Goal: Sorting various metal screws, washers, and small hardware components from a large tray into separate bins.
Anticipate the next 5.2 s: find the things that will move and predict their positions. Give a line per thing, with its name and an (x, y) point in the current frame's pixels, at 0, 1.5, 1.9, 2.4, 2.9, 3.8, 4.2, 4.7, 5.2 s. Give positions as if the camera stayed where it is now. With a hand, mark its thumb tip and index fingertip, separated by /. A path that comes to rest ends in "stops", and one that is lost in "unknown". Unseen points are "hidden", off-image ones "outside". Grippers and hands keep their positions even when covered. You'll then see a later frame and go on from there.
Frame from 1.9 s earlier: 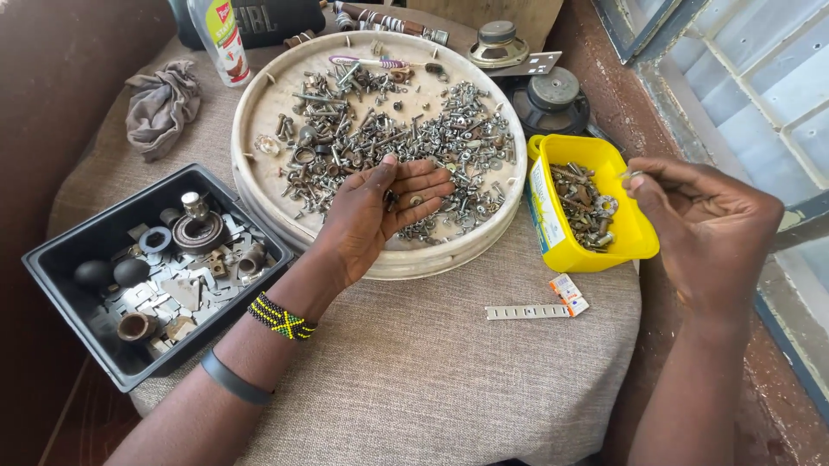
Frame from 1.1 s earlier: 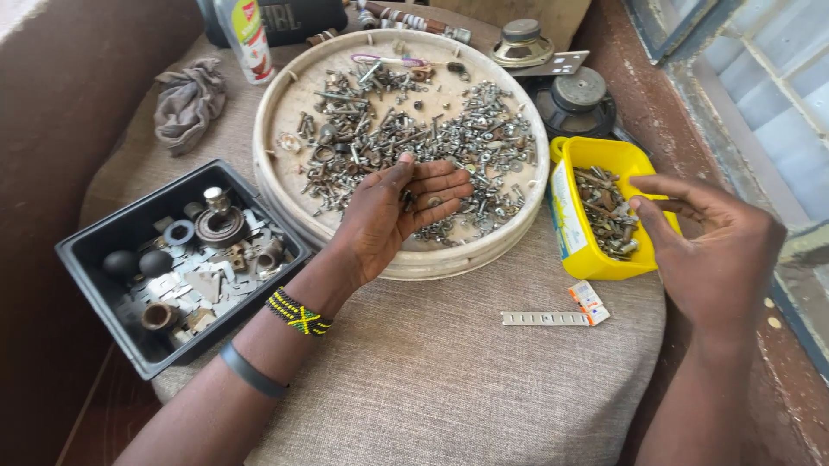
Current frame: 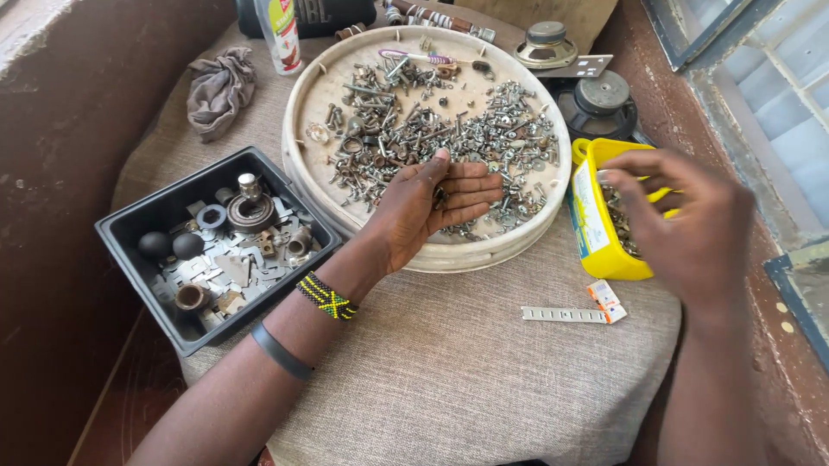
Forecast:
short metal bolt: hidden (521, 184) (683, 194) hidden hidden hidden hidden hidden hidden
left hand: (445, 148)/(489, 173) (458, 158)/(499, 180) (456, 154)/(492, 179) (458, 152)/(490, 178) (489, 164)/(466, 246) (411, 124)/(454, 180) (340, 97)/(387, 109) (301, 93)/(349, 103) (324, 96)/(371, 119)
right hand: (611, 170)/(611, 166) (508, 195)/(504, 182) (685, 176)/(699, 157) (706, 180)/(714, 167) (500, 235)/(506, 202) (662, 181)/(678, 171) (581, 224)/(609, 161) (403, 229)/(398, 161) (378, 230)/(358, 185)

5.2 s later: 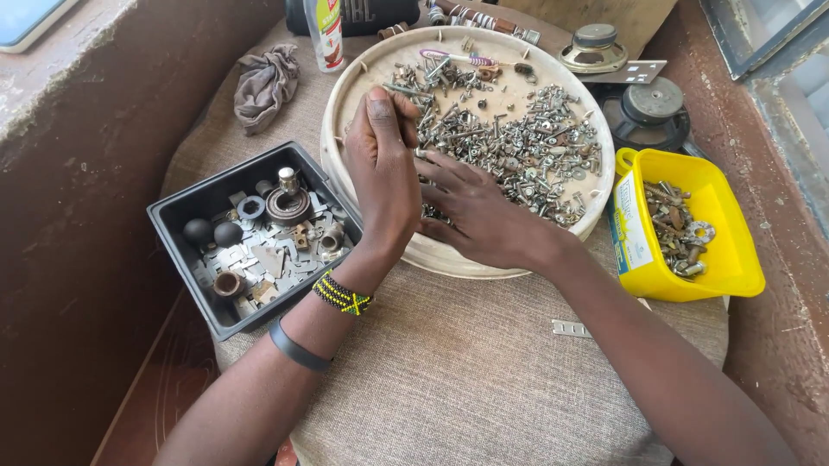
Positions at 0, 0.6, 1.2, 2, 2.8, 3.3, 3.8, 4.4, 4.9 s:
handful of mixed bolts and screws: hidden hidden hidden hidden hidden (503, 150) (498, 147) (458, 170) (450, 167)
left hand: (374, 92)/(418, 117) (382, 92)/(424, 120) (393, 95)/(430, 125) (418, 103)/(447, 135) (421, 103)/(448, 141) (412, 117)/(446, 120) (437, 134)/(482, 141) (434, 147)/(464, 137) (438, 143)/(463, 131)
right hand: (414, 228)/(397, 182) (423, 218)/(421, 150) (517, 186)/(507, 152) (428, 216)/(427, 162) (432, 205)/(435, 176) (506, 121)/(490, 141) (515, 93)/(489, 101) (509, 97)/(481, 98) (511, 146)/(484, 126)

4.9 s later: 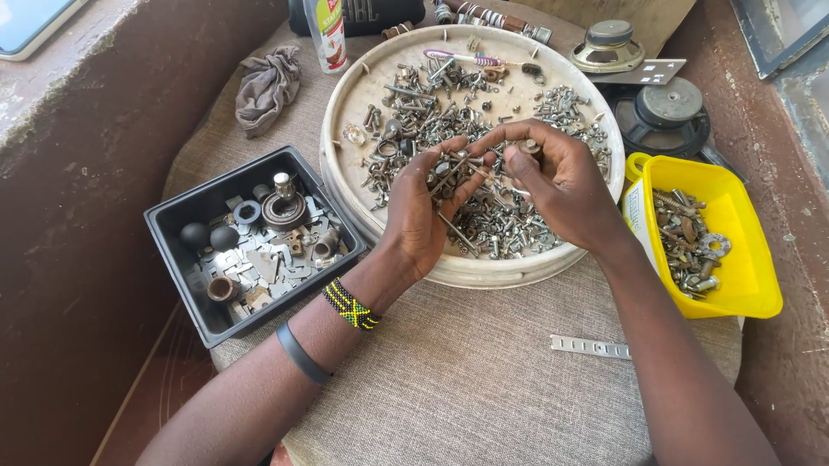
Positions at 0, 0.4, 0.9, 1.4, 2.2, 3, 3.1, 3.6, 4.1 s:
handful of mixed bolts and screws: (449, 175) (447, 173) (448, 171) (441, 168) (434, 165) (434, 164) (435, 163) (441, 164) (445, 167)
bolt with wide round head: (530, 146) (501, 145) (536, 127) (553, 109) hidden hidden hidden (588, 197) (706, 226)
left hand: (436, 150)/(464, 137) (432, 150)/(462, 137) (434, 152)/(467, 138) (479, 160)/(462, 138) (475, 156)/(456, 142) (471, 153)/(454, 141) (470, 152)/(454, 140) (470, 152)/(457, 135) (475, 157)/(462, 140)
right hand: (510, 155)/(483, 133) (504, 160)/(473, 118) (521, 137)/(519, 110) (543, 120)/(529, 103) (531, 150)/(499, 149) (544, 153)/(534, 113) (554, 146)/(531, 118) (578, 217)/(574, 173) (696, 232)/(709, 214)

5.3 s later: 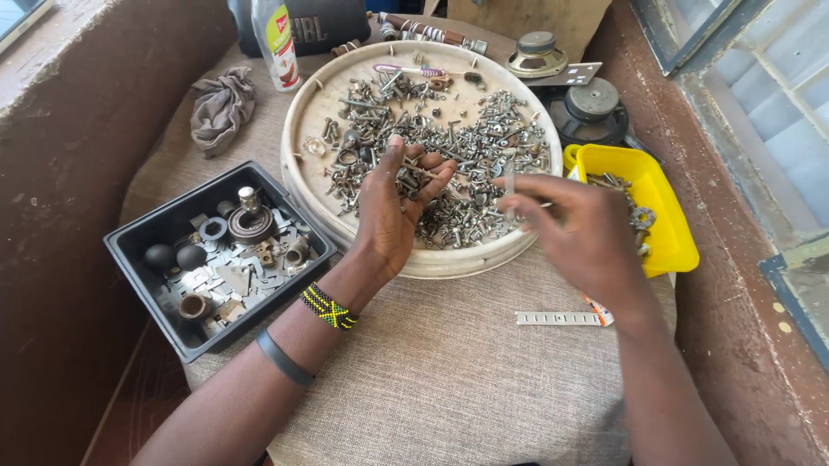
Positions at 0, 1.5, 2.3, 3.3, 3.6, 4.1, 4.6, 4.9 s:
handful of mixed bolts and screws: (411, 177) (416, 175) (405, 179) (420, 185) (414, 183) (424, 187) (432, 190) (432, 189)
long silver bolt: (509, 188) (605, 185) (605, 185) (605, 185) (605, 185) (605, 185) (605, 185) hidden
long rusty screw: hidden (424, 166) (453, 154) hidden hidden hidden hidden hidden
long thin dark bolt: hidden hidden (413, 190) (431, 202) (420, 212) (525, 196) (615, 182) (610, 185)
left hand: (392, 137)/(417, 150) (393, 140)/(431, 145) (383, 146)/(420, 150) (398, 149)/(426, 158) (393, 151)/(431, 160) (404, 153)/(429, 163) (416, 151)/(439, 163) (417, 153)/(440, 168)
right hand: (516, 205)/(501, 191) (446, 174)/(444, 169) (476, 164)/(483, 157) (567, 187)/(571, 182) (443, 213)/(417, 190) (498, 177)/(497, 158) (612, 191)/(619, 171) (617, 190)/(612, 174)

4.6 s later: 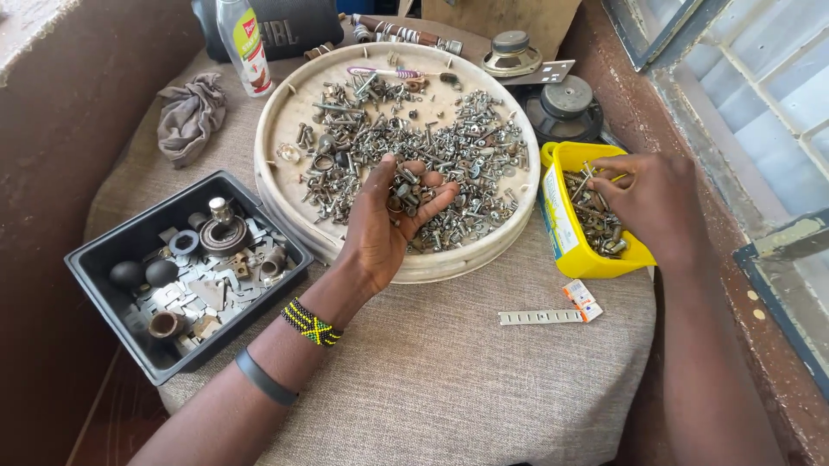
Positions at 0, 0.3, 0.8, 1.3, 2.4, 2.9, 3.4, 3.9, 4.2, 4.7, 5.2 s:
handful of mixed bolts and screws: (407, 193) (407, 192) (398, 194) (403, 189) (410, 192) (407, 195) (408, 196) (415, 199) (421, 204) (424, 209) (419, 203)
medium silver bolt: hidden hidden hidden hidden (632, 170) (589, 185) (576, 184) hidden hidden hidden hidden
long gray screw: hidden hidden hidden hidden (405, 170) (401, 172) (403, 173) (414, 175) (417, 174) (450, 160) (622, 205)
left hand: (388, 154)/(413, 166) (390, 156)/(414, 170) (381, 155)/(410, 165) (385, 160)/(420, 162) (386, 152)/(417, 167) (384, 155)/(418, 173) (385, 154)/(419, 173) (393, 155)/(445, 171) (409, 158)/(442, 167) (416, 160)/(457, 185) (429, 176)/(439, 165)
right hand: (588, 187)/(594, 166) (593, 186)/(588, 170) (409, 232)/(401, 192) (397, 223)/(397, 213) (631, 176)/(640, 165) (593, 198)/(594, 176) (579, 195)/(585, 175) (542, 182)/(545, 164) (416, 189)/(416, 169) (459, 164)/(446, 147) (636, 200)/(637, 190)

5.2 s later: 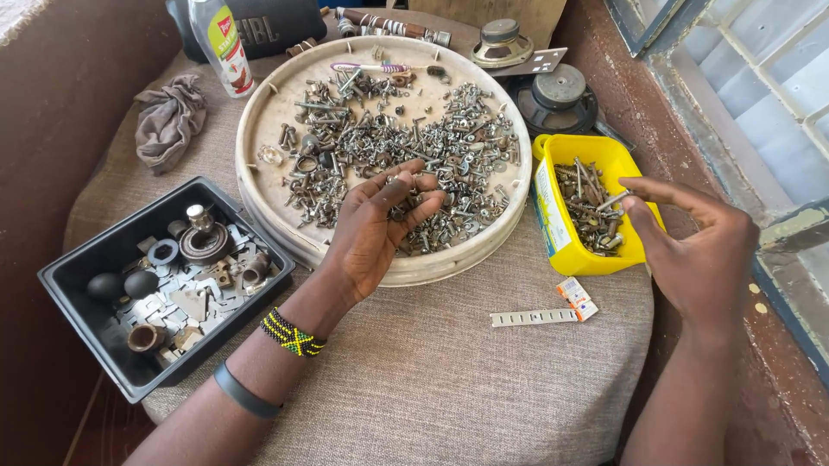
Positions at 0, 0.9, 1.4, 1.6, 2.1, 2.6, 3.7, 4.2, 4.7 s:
handful of mixed bolts and screws: (402, 205) (390, 211) (397, 197) (404, 199) (405, 213) (413, 228) hidden hidden hidden
short silver bolt with large head: hidden (383, 204) (535, 174) (590, 194) hidden hidden hidden hidden hidden
left hand: (409, 177)/(422, 164) (371, 164)/(409, 174) (394, 190)/(421, 164) (401, 179)/(424, 165) (406, 164)/(431, 204) (430, 176)/(433, 232) (433, 184)/(470, 215) (423, 177)/(445, 224) (422, 176)/(453, 212)
right hand: (627, 196)/(628, 185) (384, 216)/(380, 190) (547, 169)/(545, 167) (607, 191)/(603, 179) (479, 204)/(477, 191) (438, 194)/(427, 182) (560, 218)/(560, 199) (436, 202)/(430, 189) (448, 205)/(443, 200)

